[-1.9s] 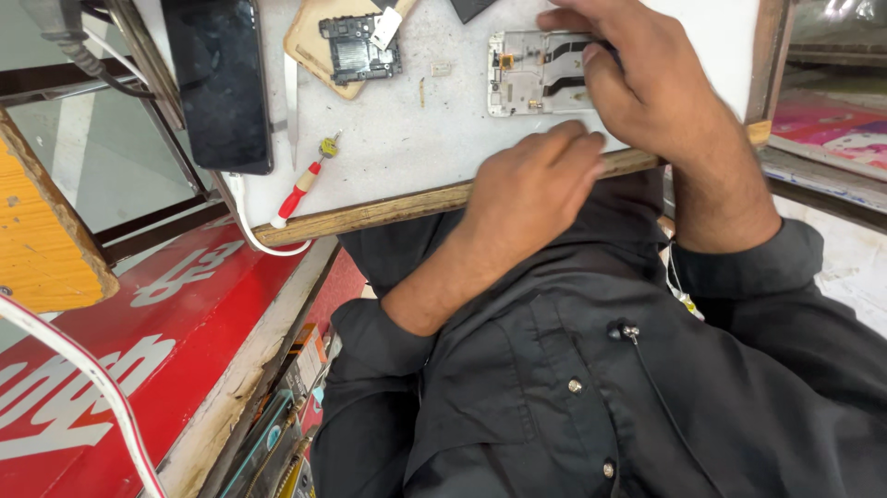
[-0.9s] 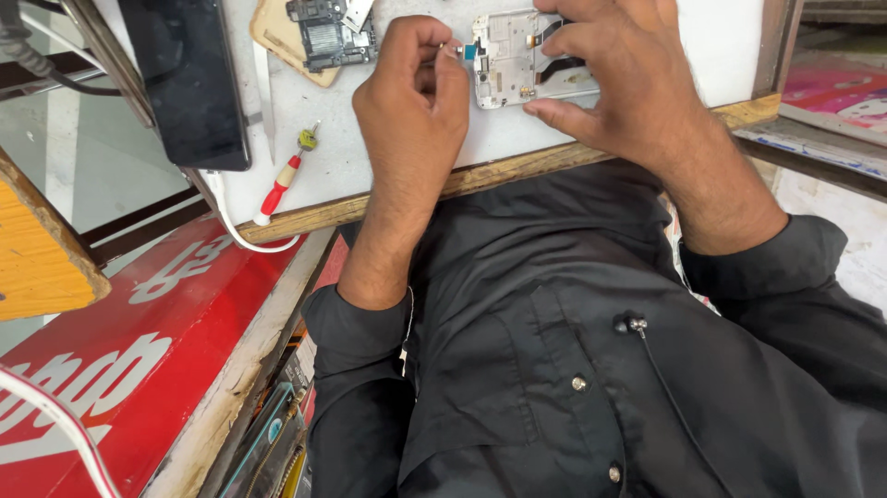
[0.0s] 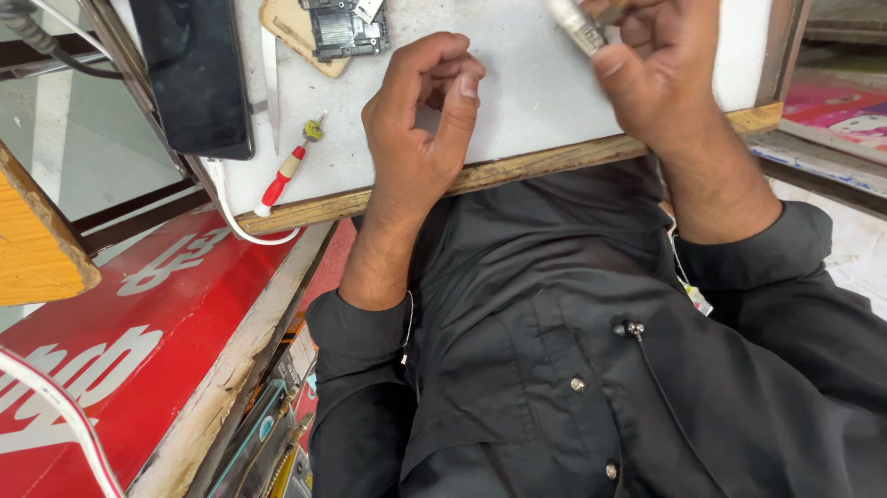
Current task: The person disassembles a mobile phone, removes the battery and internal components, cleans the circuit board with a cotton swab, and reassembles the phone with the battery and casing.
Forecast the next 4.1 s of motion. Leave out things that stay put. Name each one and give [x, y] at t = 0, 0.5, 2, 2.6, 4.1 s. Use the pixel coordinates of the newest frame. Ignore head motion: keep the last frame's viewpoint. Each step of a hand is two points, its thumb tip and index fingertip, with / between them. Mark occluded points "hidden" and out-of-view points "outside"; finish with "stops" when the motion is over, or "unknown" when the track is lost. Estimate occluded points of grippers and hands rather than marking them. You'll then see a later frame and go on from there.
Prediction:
opened phone chassis with screen: [582, 22] [581, 45] [578, 42] [510, 44] [504, 48]
left hand: [469, 77]/[460, 43] [473, 66]/[461, 28] [497, 85]/[488, 27] [474, 64]/outside [492, 166]/[495, 151]
right hand: [613, 63]/outside outside/[554, 4] outside/[552, 14] [534, 71]/outside [552, 29]/[563, 13]

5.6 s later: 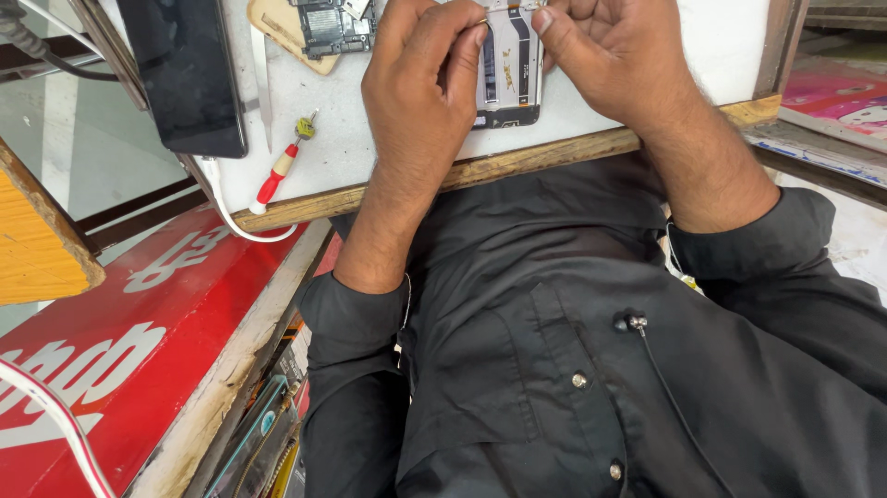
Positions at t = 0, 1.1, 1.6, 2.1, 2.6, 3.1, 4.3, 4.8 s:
opened phone chassis with screen: [506, 55] [533, 66] [528, 58] [544, 33] [532, 72] [533, 64] [551, 29] [552, 27]
left hand: [482, 26]/[474, 13] [535, 116]/[515, 60] [425, 132]/[411, 102] [523, 114]/[507, 93] outside outside [494, 92]/[489, 50] [495, 92]/[492, 45]
right hand: [539, 15]/[544, 12] [563, 87]/[555, 40] [538, 78]/[540, 65] [553, 3]/outside [573, 19]/outside [566, 12]/outside outside/[594, 4] outside/[590, 8]

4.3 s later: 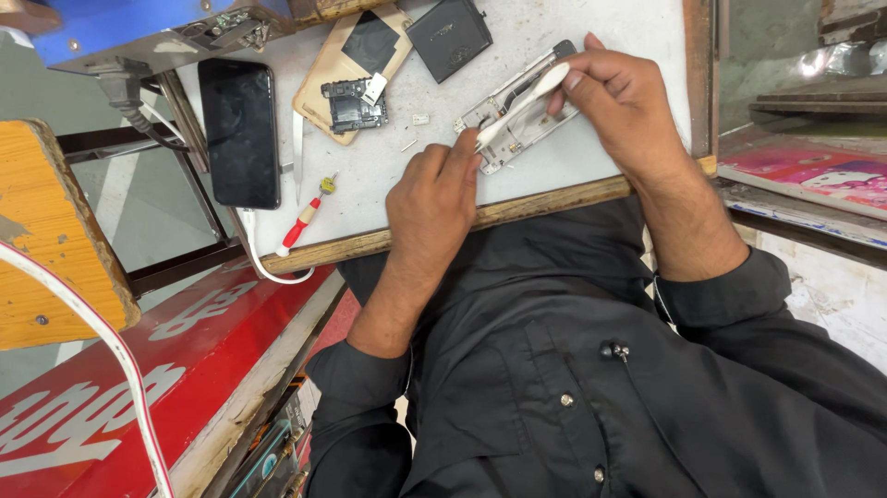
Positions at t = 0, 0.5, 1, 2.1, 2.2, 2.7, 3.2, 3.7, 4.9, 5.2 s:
white toothbrush: [516, 111] [516, 112] [498, 116] [522, 115] [528, 101] [523, 113] [532, 98] [529, 110] [427, 109] [435, 114]
left hand: [481, 158]/[475, 126] [482, 158]/[477, 123] [470, 160]/[461, 129] [491, 155]/[491, 114] [490, 152]/[488, 111] [491, 153]/[492, 113] [499, 150]/[494, 107] [499, 153]/[496, 110] [437, 155]/[431, 118] [442, 155]/[435, 119]
right hand: [569, 76]/[555, 93] [569, 81]/[553, 95] [564, 75]/[550, 77] [577, 72]/[567, 83] [573, 71]/[566, 90] [579, 66]/[569, 76] [573, 72]/[564, 84] [588, 60]/[576, 74] [508, 130]/[515, 109] [486, 136]/[480, 129]

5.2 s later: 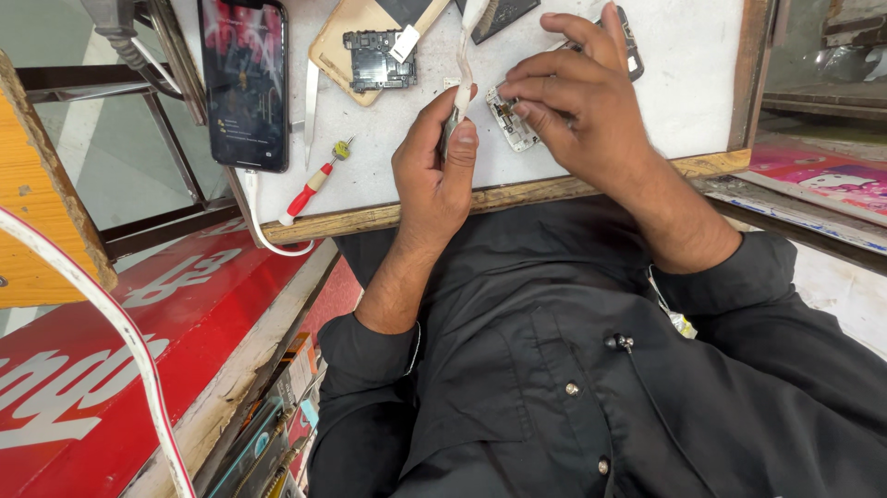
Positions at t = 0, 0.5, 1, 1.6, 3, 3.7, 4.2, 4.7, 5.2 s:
opened phone chassis with screen: [541, 94] [545, 101] [546, 97] [549, 93] [554, 89] [578, 111] [592, 57] [572, 65] [547, 80]
white toothbrush: [464, 80] [456, 137] [460, 134] [459, 133] hidden hidden hidden hidden hidden
black phone battery: [504, 14] [504, 14] [504, 14] [504, 14] [504, 14] [504, 14] [516, 3] outside [552, 99]
left hand: [469, 127]/[463, 86] [423, 176]/[432, 136] [421, 167]/[439, 130] [416, 170]/[435, 131] unknown
right hand: [513, 110]/[507, 101] [510, 101]/[512, 101] [513, 104]/[514, 104] [515, 108]/[513, 103] [546, 123]/[552, 69] [597, 141]/[581, 59] [608, 82]/[624, 22] [596, 110]/[629, 17] [580, 138]/[591, 60]

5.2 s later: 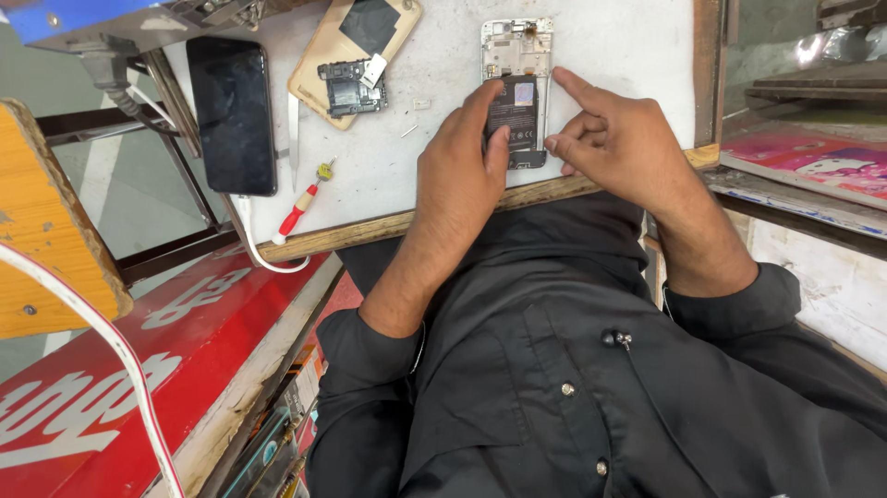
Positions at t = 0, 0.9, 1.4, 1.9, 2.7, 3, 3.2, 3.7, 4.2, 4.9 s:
opened phone chassis with screen: [517, 91] [514, 93] [515, 95] [517, 96] [528, 103] stops
black phone battery: [514, 111] [512, 117] [517, 119] [518, 120] [550, 114] stops
left hand: [507, 132]/[494, 81] [511, 167]/[515, 123] [503, 166]/[503, 131] [514, 168]/[508, 125] [418, 149]/[411, 128] [390, 112]/[351, 66] [385, 107]/[354, 57] [409, 109]/[398, 100] [415, 126]/[403, 109] [427, 108]/[425, 91]
right hand: [552, 144]/[557, 70] [551, 138]/[554, 78] [552, 137]/[555, 77] [556, 130]/[561, 77] [548, 160]/[543, 96] stops

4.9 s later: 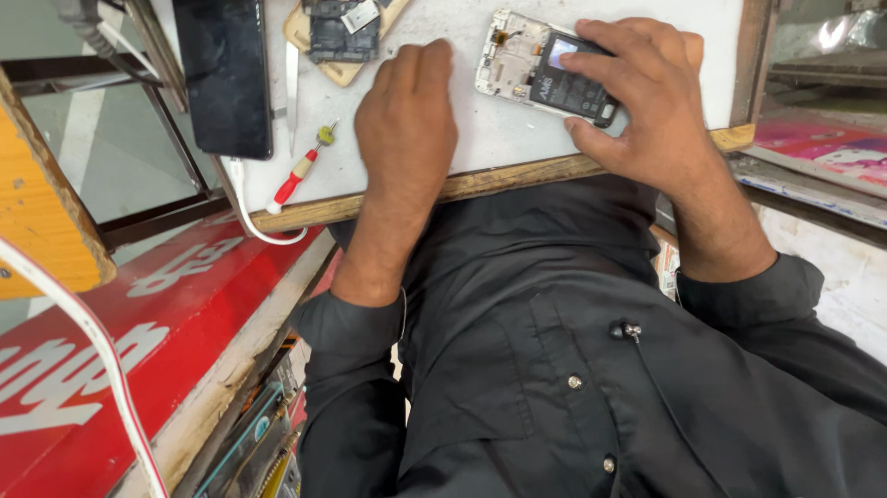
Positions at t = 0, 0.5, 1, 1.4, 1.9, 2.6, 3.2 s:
black inner phone cover plate: [342, 30] [353, 31] [401, 64] [434, 99] stops
gold phone back cover: [302, 28] [302, 28] [302, 28] [305, 26] [352, 27] [328, 29] [328, 29]
left hand: [439, 71]/[439, 50] [356, 67]/[326, 8] [419, 101]/[377, 31] [381, 54]/[392, 14] [343, 53]/[337, 21] [420, 47]/[411, 31] [524, 154]/[523, 122]
right hand: [582, 123]/[574, 67] [579, 120]/[580, 55] [574, 120]/[584, 60] [576, 117]/[587, 57] [579, 115]/[587, 59] [642, 60]/[646, 23] [642, 101]/[652, 46]

